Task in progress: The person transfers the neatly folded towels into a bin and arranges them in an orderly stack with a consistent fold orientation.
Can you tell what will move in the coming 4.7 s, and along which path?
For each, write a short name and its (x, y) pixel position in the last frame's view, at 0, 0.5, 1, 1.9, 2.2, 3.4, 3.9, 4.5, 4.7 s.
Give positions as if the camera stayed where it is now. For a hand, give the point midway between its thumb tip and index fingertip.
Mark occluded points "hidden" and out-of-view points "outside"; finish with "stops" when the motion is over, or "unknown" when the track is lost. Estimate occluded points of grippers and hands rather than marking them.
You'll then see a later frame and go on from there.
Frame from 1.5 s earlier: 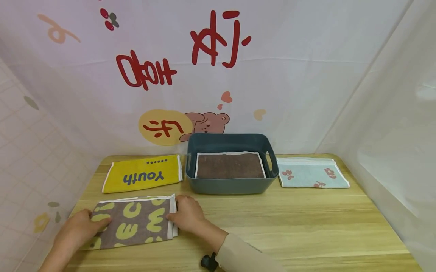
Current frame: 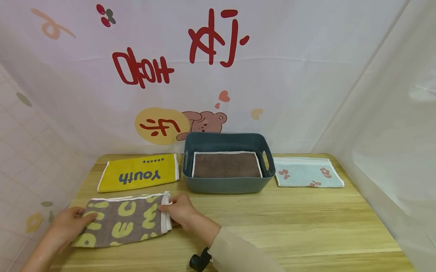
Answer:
brown towel with yellow letters: (124, 221) (125, 218) (128, 212) (135, 196) (140, 189) (184, 164) (199, 156) (217, 151) (220, 151)
right hand: (159, 207) (161, 206) (166, 202) (176, 186) (183, 179) (224, 154) (239, 146) (253, 140) (256, 140)

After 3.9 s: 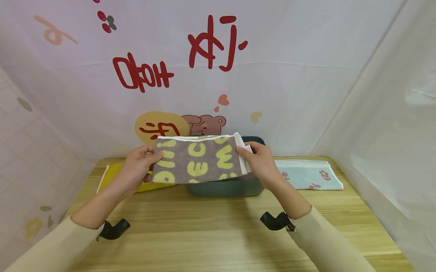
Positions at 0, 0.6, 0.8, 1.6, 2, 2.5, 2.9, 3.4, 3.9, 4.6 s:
brown towel with yellow letters: (199, 159) (217, 153) (219, 153) (225, 158) (225, 158) (225, 161) (225, 164) (225, 166) stops
left hand: (161, 155) (179, 150) (183, 149) (194, 149) (195, 149) (197, 152) (200, 155) (201, 159) stops
right hand: (238, 149) (252, 143) (255, 143) (258, 148) (257, 149) (256, 152) (255, 154) (254, 155) (256, 161) (257, 162)

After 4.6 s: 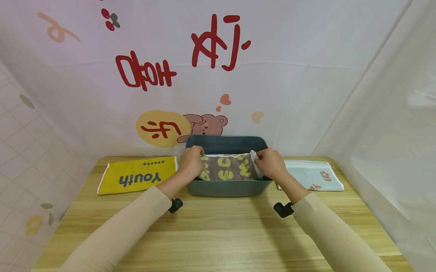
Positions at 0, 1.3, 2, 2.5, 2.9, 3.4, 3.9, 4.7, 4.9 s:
left hand: (203, 158) (220, 148) (248, 160) (265, 171) (286, 181) (300, 193) (301, 198) (294, 202) (294, 205)
right hand: (258, 162) (286, 149) (316, 161) (332, 170) (337, 175) (343, 179) (335, 183) (334, 188) (335, 190)

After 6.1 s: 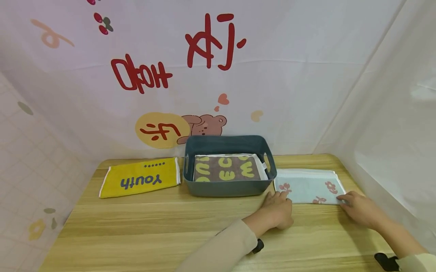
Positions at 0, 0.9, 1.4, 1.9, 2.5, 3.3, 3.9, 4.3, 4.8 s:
light blue floral towel: (309, 187) (309, 197) (311, 204) (311, 209) (313, 209) (313, 209) (314, 209) stops
left hand: (292, 215) (289, 229) (292, 241) (296, 245) (286, 204) (282, 205) (288, 209) stops
right hand: (342, 202) (344, 217) (347, 223) (350, 223) (349, 199) (343, 205) (343, 208) (342, 210) (346, 202)

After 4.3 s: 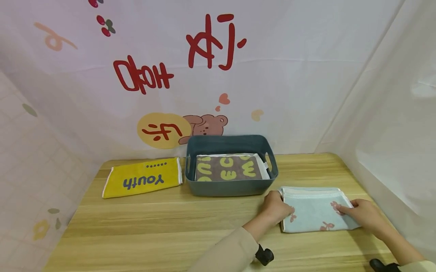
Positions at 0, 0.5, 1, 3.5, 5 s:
light blue floral towel: (317, 209) (319, 209) (325, 209) (298, 170) (250, 152)
left hand: (291, 210) (291, 209) (293, 204) (259, 158) (212, 145)
right hand: (344, 209) (348, 201) (358, 199) (335, 161) (288, 140)

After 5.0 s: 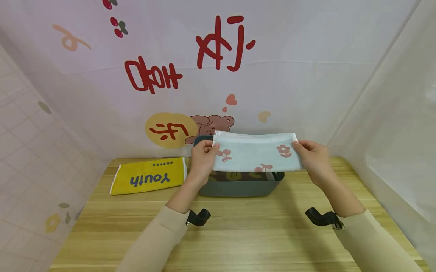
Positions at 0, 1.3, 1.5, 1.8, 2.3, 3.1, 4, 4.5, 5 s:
light blue floral towel: (256, 153) (241, 158) (239, 160) (237, 163) (236, 166) (233, 168) stops
left hand: (219, 145) (209, 147) (208, 147) (208, 149) (211, 157) (205, 148) (177, 155) (165, 167) (147, 175)
right hand: (294, 142) (272, 148) (269, 151) (266, 153) (267, 160) (270, 148) (256, 150) (228, 162) (201, 174)

